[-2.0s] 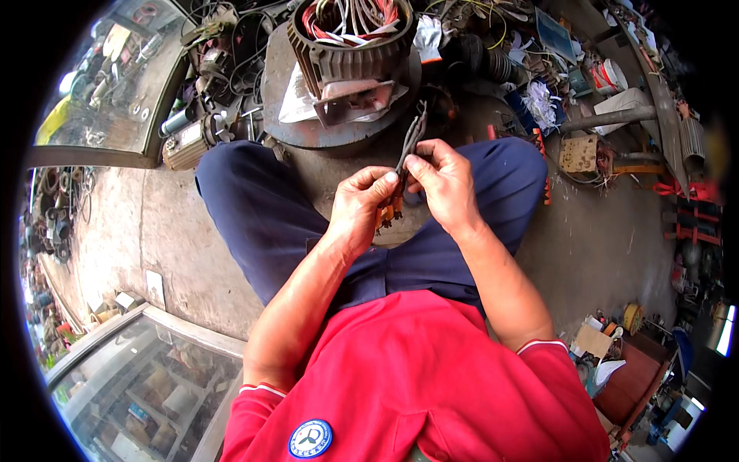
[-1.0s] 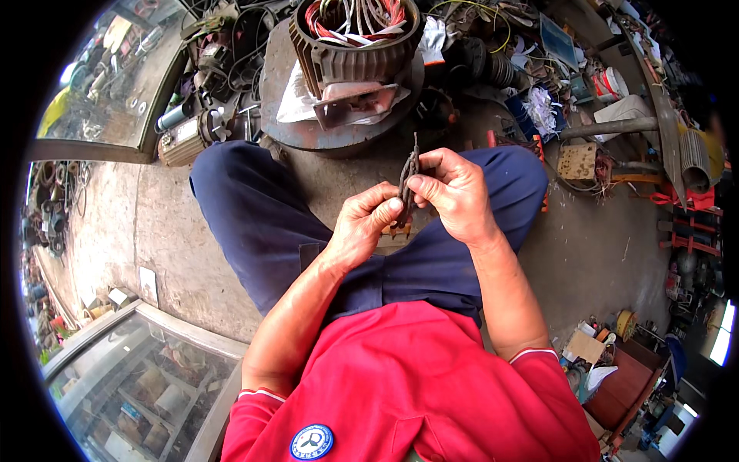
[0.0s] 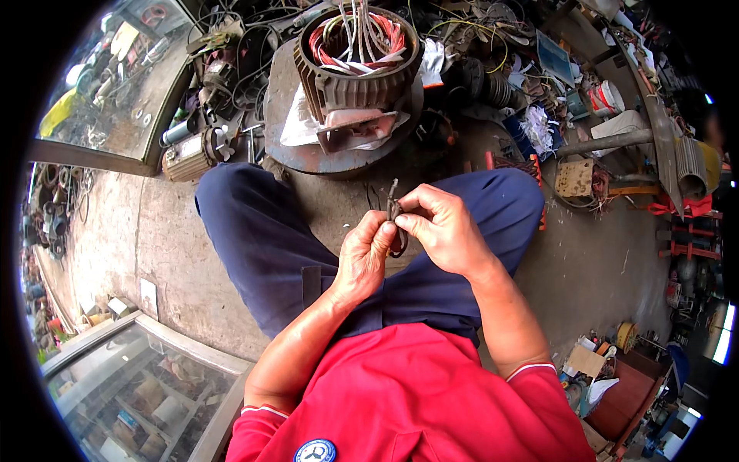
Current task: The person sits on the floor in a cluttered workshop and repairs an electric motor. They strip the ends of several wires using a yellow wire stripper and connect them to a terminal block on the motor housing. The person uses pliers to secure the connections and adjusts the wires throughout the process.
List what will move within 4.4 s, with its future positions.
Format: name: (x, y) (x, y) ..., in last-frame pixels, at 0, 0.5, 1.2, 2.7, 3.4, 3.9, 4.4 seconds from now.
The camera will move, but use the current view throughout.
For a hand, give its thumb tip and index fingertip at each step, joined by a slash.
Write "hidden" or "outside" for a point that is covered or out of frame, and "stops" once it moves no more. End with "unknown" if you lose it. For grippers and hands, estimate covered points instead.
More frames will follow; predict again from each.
orange terminal block with black and yellow lead wires: (396, 229) (395, 219) (391, 214) (395, 234) (402, 235) (346, 224) (409, 254)
left hand: (393, 226)/(398, 229) (388, 221)/(395, 227) (392, 219)/(394, 212) (394, 227)/(395, 222) (404, 241)/(401, 231) (407, 256)/(410, 244) (415, 249)/(417, 243)
right hand: (400, 221)/(403, 214) (397, 213)/(400, 205) (399, 206)/(395, 198) (405, 219)/(409, 206) (416, 230)/(420, 224) (420, 233)/(432, 262) (430, 243)/(433, 228)

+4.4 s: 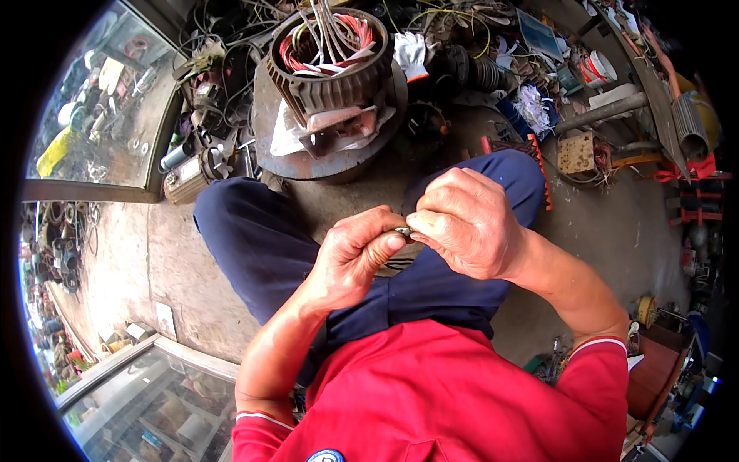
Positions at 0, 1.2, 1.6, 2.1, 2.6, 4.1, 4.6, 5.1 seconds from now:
orange terminal block with black and yellow lead wires: (401, 248) (371, 230) (370, 199) (376, 196) (379, 247) (355, 210) (346, 188) (353, 181)
left hand: (406, 242)/(409, 236) (354, 185)/(356, 179) (326, 166)/(319, 175) (357, 154)/(349, 145) (358, 177)/(355, 163) (349, 177)/(339, 169) (337, 183)/(331, 177) (354, 196)/(351, 186)
right hand: (422, 234)/(421, 218) (377, 244)/(385, 206) (369, 209)/(378, 169) (376, 198)/(370, 174) (382, 213)/(363, 202) (358, 176)/(353, 184) (348, 154)/(338, 158) (353, 153)/(347, 159)

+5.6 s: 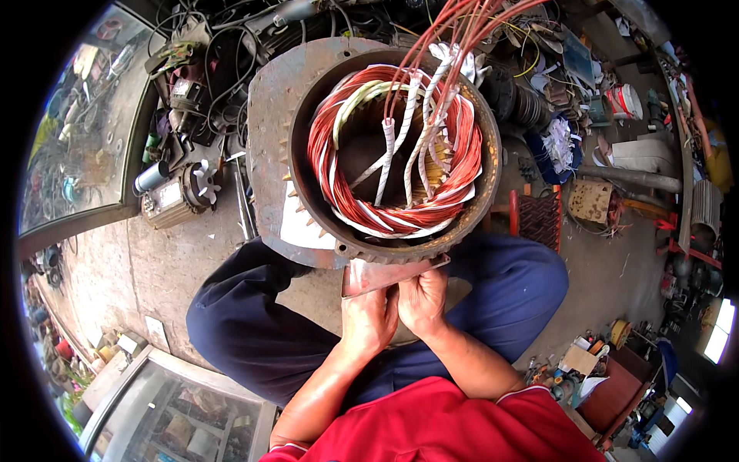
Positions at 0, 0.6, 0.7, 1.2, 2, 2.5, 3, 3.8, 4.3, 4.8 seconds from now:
orange terminal block with black and yellow lead wires: hidden hidden hidden (306, 277) hidden hidden hidden hidden hidden (404, 232)
left hand: (394, 290)/(398, 269) (397, 287)/(394, 261) (396, 290)/(393, 264) (387, 307)/(382, 273) (408, 289)/(403, 257) (394, 283)/(393, 256) (397, 284)/(396, 264) (406, 288)/(412, 268) (399, 273)/(407, 258) (394, 286)/(382, 255)
right hand: (393, 262)/(393, 248) (390, 263)/(393, 249) (389, 266)/(395, 252) (397, 256)/(392, 250) (418, 236)/(413, 225) (406, 241)/(401, 242) (392, 264)/(391, 255) (404, 265)/(404, 257) (406, 268)/(412, 247) (412, 281)/(418, 253)

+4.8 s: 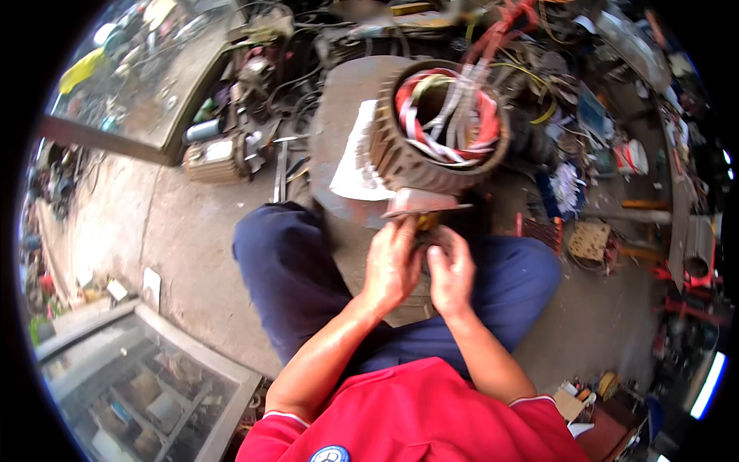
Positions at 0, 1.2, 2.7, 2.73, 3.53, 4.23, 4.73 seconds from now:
orange terminal block with black and yellow lead wires: (426, 224) (446, 272) (420, 240) (422, 242) hidden hidden (392, 245)
long-nose pliers with taped handles: (298, 169) hidden (561, 185) (563, 179) (541, 159) (541, 145) (545, 153)
left hand: (418, 249)/(415, 216) (315, 169)/(313, 158) (434, 255)/(409, 220) (435, 254)/(412, 219) (436, 241)/(435, 221) (437, 232)/(440, 218) (436, 229)/(439, 216)
right hand: (433, 249)/(441, 228) (406, 296)/(408, 290) (630, 218)/(616, 192) (631, 210)/(616, 186) (609, 148)/(608, 145) (578, 101)/(575, 107) (612, 116)/(597, 120)

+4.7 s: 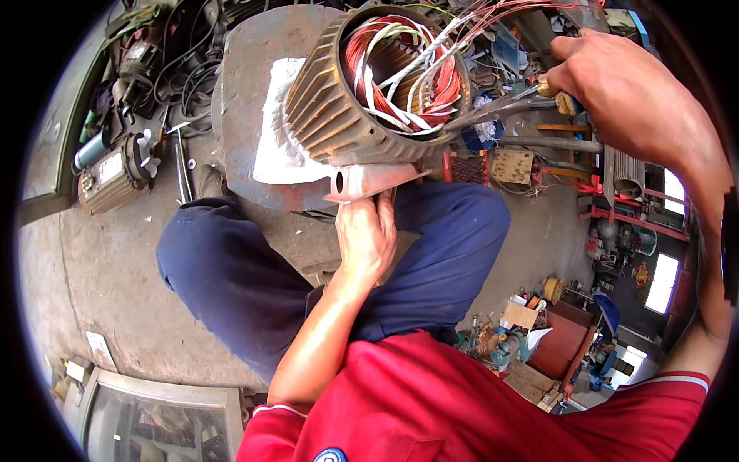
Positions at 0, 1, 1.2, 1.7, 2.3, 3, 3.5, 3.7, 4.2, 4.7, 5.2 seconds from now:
orange terminal block with black and yellow lead wires: (323, 215) (321, 212) (323, 200) (322, 175) (328, 175) (305, 176) (303, 197) (315, 230) (337, 163) (350, 171) (367, 173)
long-nose pliers with taped handles: (508, 106) (526, 114) (546, 118) (538, 105) (539, 110) (534, 89) (397, 104) (395, 101) hidden hidden hidden
left hand: (381, 194)/(380, 178) (324, 216)/(328, 209) (328, 225)/(319, 218) (318, 192)/(312, 189) (367, 201)/(334, 173) (303, 196)/(308, 175) (330, 206)/(318, 183) (360, 227)/(336, 200) (375, 197)/(355, 175) (387, 204)/(379, 186) (369, 208)/(366, 180)
right hand: (599, 89)/(579, 87) (599, 128)/(598, 124) (604, 133)/(598, 125) (601, 119)/(594, 111) (609, 130)/(603, 120) (568, 132)/(561, 125) (396, 126)/(403, 107) (395, 128)/(399, 103) (443, 194)/(452, 170) (390, 205)/(377, 184) (399, 198)/(382, 181)

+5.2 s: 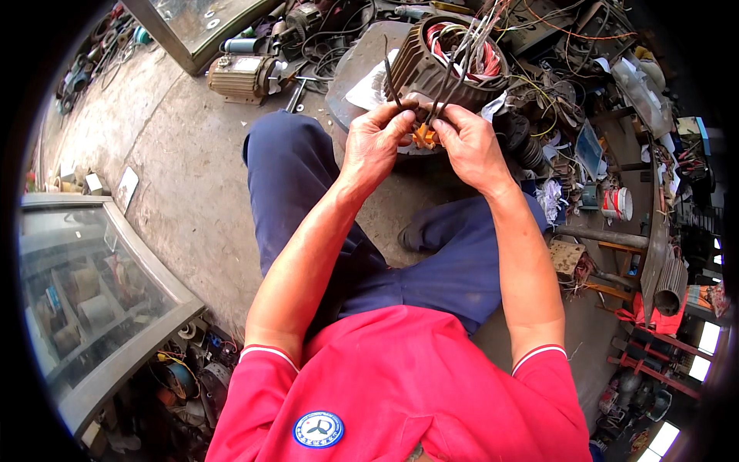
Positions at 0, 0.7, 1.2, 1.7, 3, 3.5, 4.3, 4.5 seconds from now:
orange terminal block with black and yellow lead wires: (424, 134) (416, 128) (414, 118) (436, 131) hidden (447, 130) (461, 122) (466, 128)
left hand: (411, 114)/(418, 106) (412, 99)/(410, 79) (409, 87)/(410, 77) (421, 109)/(427, 102) (454, 110)/(457, 107) (445, 114)/(450, 97) (453, 133)/(456, 112) (454, 138)/(458, 121)
right hand: (435, 123)/(428, 108) (425, 130)/(423, 122) (421, 134)/(418, 127) (458, 105)/(453, 92) (465, 93)/(466, 89) (462, 97)/(456, 96) (474, 115)/(468, 103) (480, 129)/(472, 105)

